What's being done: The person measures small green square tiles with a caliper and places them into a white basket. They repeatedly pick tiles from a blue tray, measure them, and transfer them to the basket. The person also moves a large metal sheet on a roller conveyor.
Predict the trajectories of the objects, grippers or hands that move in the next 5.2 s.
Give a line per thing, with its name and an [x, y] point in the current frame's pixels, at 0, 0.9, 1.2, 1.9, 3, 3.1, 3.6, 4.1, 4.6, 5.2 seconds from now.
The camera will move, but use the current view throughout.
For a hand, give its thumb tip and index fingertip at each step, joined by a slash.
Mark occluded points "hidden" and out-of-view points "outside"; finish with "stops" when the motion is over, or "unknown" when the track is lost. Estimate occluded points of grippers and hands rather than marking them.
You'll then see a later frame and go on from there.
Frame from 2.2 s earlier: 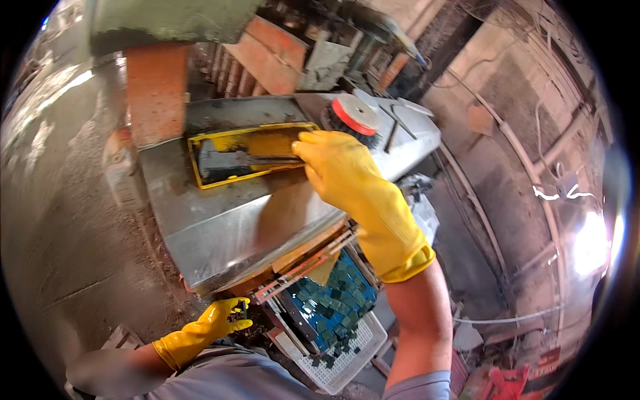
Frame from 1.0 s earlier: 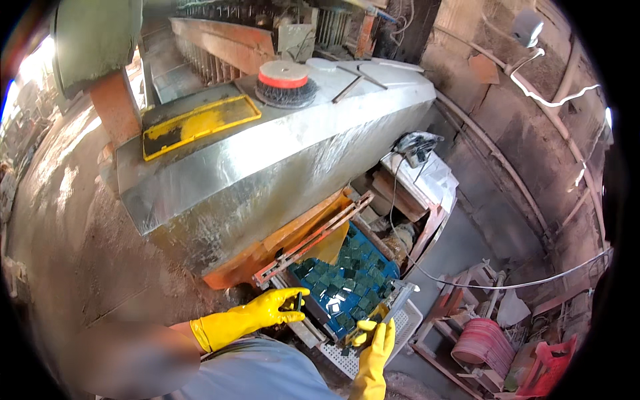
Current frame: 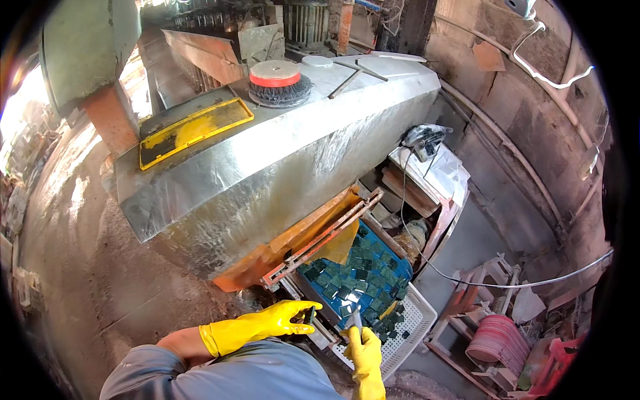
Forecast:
steel vernier caliper: [358, 324] [351, 316] [346, 313] [321, 320] [314, 324] [314, 324] [314, 324] [313, 324] [314, 324] [334, 318]
small green square tile: [309, 316] [307, 314] [300, 316] [298, 320] [295, 322] [295, 322] [294, 322] [292, 322] [292, 321] [285, 318]
left hand: [310, 331]/[320, 308] [310, 328]/[318, 306] [306, 329]/[314, 305] [300, 336]/[307, 318] [296, 335]/[307, 322] [297, 335]/[307, 322] [296, 334]/[304, 322] [295, 334]/[303, 323] [297, 334]/[303, 323] [286, 329]/[292, 320]
right hand: [350, 329]/[347, 336] [349, 321]/[351, 311] [346, 319]/[355, 300] [326, 329]/[331, 307] [316, 331]/[320, 317] [316, 331]/[320, 317] [316, 331]/[318, 316] [315, 330]/[318, 317] [315, 330]/[317, 316] [332, 327]/[336, 315]

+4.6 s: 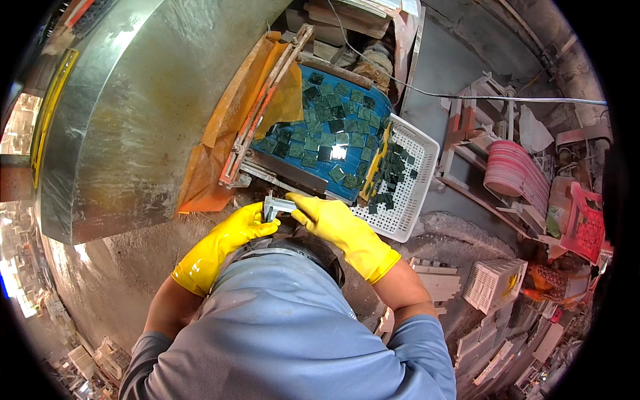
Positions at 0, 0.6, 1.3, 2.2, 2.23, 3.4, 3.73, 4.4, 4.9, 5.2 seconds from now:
steel vernier caliper: [291, 207] [314, 189] [368, 250] [40, 146] [34, 151] hidden hidden hidden hidden hidden
left hand: [278, 228]/[282, 210] [270, 225]/[274, 211] [299, 177]/[290, 165] [226, 288]/[223, 287] [222, 286]/[220, 285] [123, 255]/[121, 250] [134, 279]/[137, 281] [79, 222]/[79, 224] [82, 203]/[83, 203] [81, 206]/[83, 208]
right hand: [295, 215]/[292, 195] [315, 201]/[316, 184] [365, 258]/[368, 249] [44, 129]/[30, 135] [39, 134]/[25, 142] [110, 166]/[108, 143] [85, 140]/[88, 130] [77, 123]/[83, 120] [71, 119]/[69, 115] [61, 113]/[59, 107]

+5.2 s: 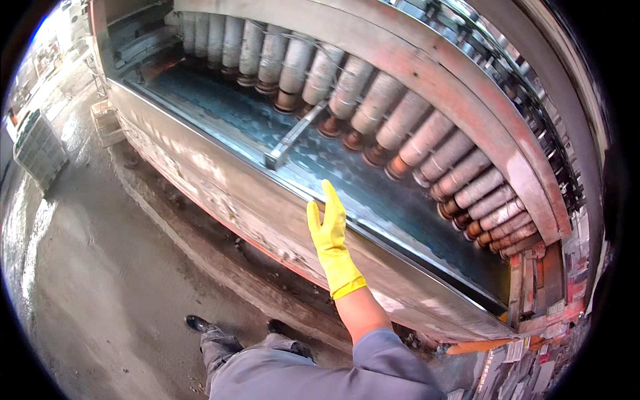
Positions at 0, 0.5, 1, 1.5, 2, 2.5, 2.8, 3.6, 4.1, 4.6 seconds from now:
left hand: [204, 391]/[203, 392] [111, 311]/[108, 308] [103, 228]/[104, 226] [109, 116]/[112, 108] [137, 77]/[136, 75] [141, 66]/[139, 65] [144, 64]/[143, 64] [149, 57]/[147, 58] [140, 65]/[139, 64] [136, 70]/[135, 69]
right hand: [312, 202]/[327, 182] [279, 166]/[288, 176] [295, 171]/[300, 173] [233, 129]/[241, 137] [229, 118]/[246, 129] [239, 113]/[259, 123] [241, 116]/[259, 125] [258, 115]/[272, 125] [249, 127]/[262, 138] [241, 130]/[256, 136]

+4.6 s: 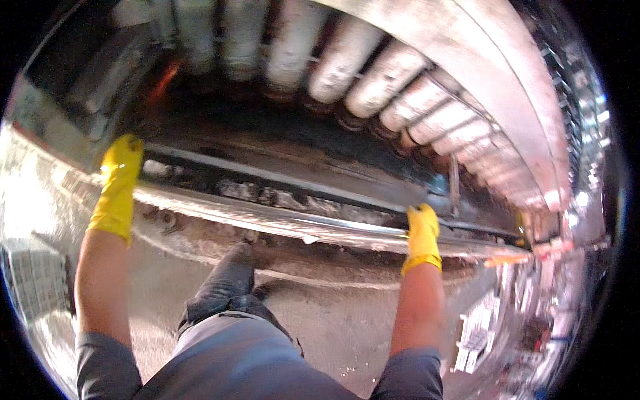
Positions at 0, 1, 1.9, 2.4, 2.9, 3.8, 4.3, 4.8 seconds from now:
left hand: [138, 142]/[130, 138] [134, 162]/[127, 157] [138, 175]/[128, 169] [136, 168]/[129, 166] [138, 153]/[129, 152] [144, 127]/[136, 126] [167, 107]/[160, 105] [159, 135]/[152, 126]
right hand: [411, 208]/[419, 206] [406, 226]/[416, 225] [404, 235]/[414, 234] [404, 226]/[421, 223] [409, 213]/[425, 209] [423, 191]/[431, 190] [305, 336]/[308, 327] [277, 387]/[281, 384]

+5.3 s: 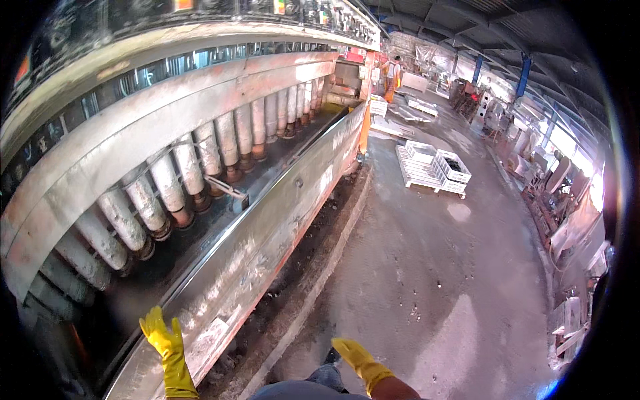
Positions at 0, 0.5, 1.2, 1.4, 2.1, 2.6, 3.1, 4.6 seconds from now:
left hand: [173, 321]/[156, 309] [208, 268]/[192, 252] [298, 184]/[293, 165] [316, 165]/[311, 150] [318, 152]/[308, 143] [344, 132]/[339, 121] [354, 119]/[350, 111] [378, 140]/[375, 143]
right hand: [334, 345]/[333, 343] [408, 354]/[406, 359] [418, 280]/[416, 282] [428, 264]/[426, 268] [440, 194]/[438, 196] [416, 196]/[416, 198] [423, 175]/[423, 178] [398, 137]/[399, 139]

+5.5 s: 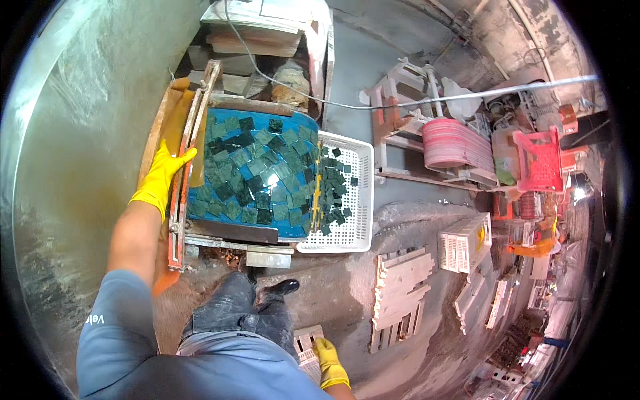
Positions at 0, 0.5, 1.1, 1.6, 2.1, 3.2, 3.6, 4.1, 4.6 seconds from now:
left hand: [193, 152]/[170, 142] [200, 173]/[182, 157] [209, 164]/[192, 153] [219, 161]/[205, 150] [205, 167]/[194, 156] [199, 171]/[179, 153] [231, 181]/[231, 156] [223, 158]/[212, 132] [226, 162]/[215, 135]
right hand: [315, 338]/[316, 336] [318, 233]/[320, 227] [193, 34]/[179, 13] unknown

